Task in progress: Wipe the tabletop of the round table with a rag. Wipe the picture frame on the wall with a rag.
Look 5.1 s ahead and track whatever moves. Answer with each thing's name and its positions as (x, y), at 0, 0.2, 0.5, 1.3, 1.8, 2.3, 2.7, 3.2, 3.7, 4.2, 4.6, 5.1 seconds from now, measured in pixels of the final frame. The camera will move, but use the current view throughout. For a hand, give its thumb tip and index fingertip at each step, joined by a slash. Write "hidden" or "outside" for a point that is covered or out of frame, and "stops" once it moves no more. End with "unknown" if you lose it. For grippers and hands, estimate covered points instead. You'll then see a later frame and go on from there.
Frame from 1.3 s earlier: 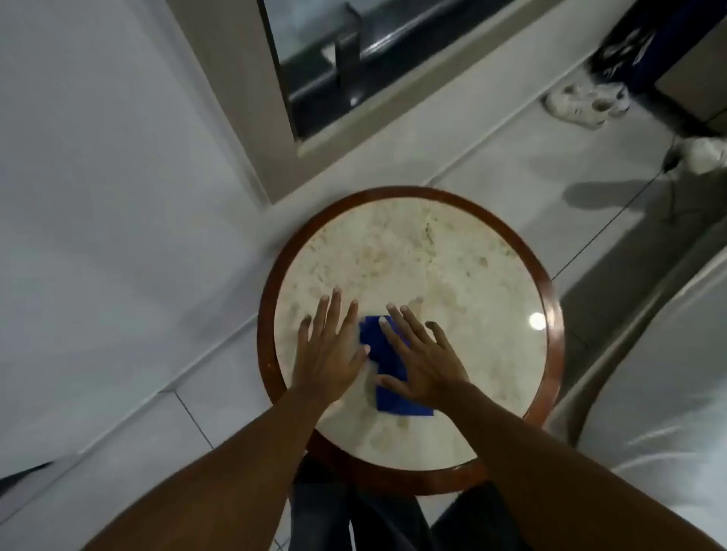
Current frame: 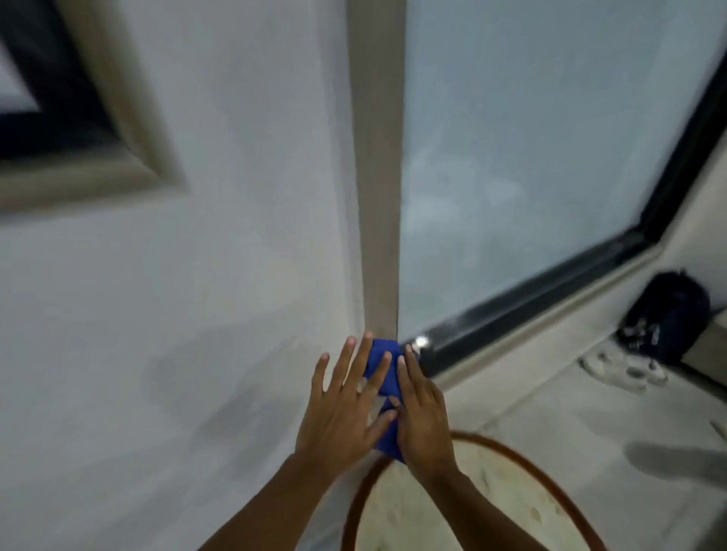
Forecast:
blue rag: (389, 395) (284, 183) hidden outside outside outside outside outside (15, 117) outside (65, 116) outside
left hand: (386, 389)/(374, 336) (285, 197)/(257, 105) unknown
right hand: (390, 379)/(400, 338) (296, 155)/(308, 84) unknown

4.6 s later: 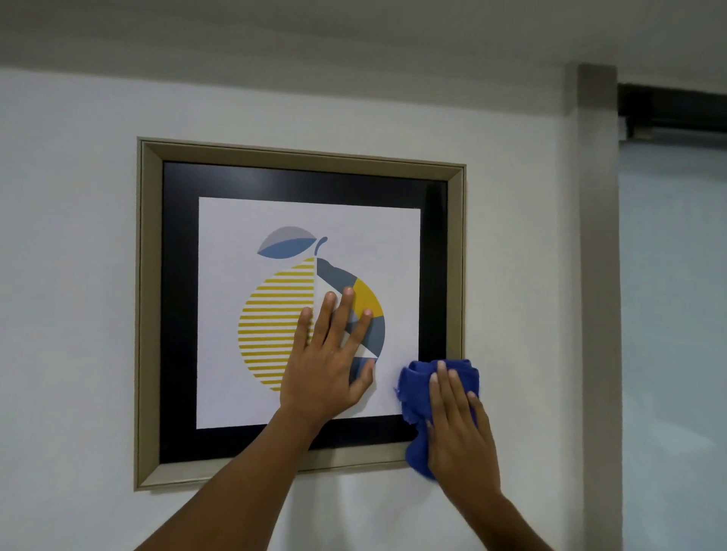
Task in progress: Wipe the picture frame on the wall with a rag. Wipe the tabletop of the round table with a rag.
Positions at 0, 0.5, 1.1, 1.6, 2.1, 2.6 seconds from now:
blue rag: (433, 411) (437, 265) (432, 220) (439, 431) outside outside
left hand: (370, 357)/(362, 305) (369, 357)/(362, 306) (372, 358)/(363, 309) (403, 385)/(381, 330) outside outside
right hand: (429, 417)/(435, 374) (437, 285)/(451, 244) (432, 228)/(440, 192) (446, 460)/(441, 409) outside outside

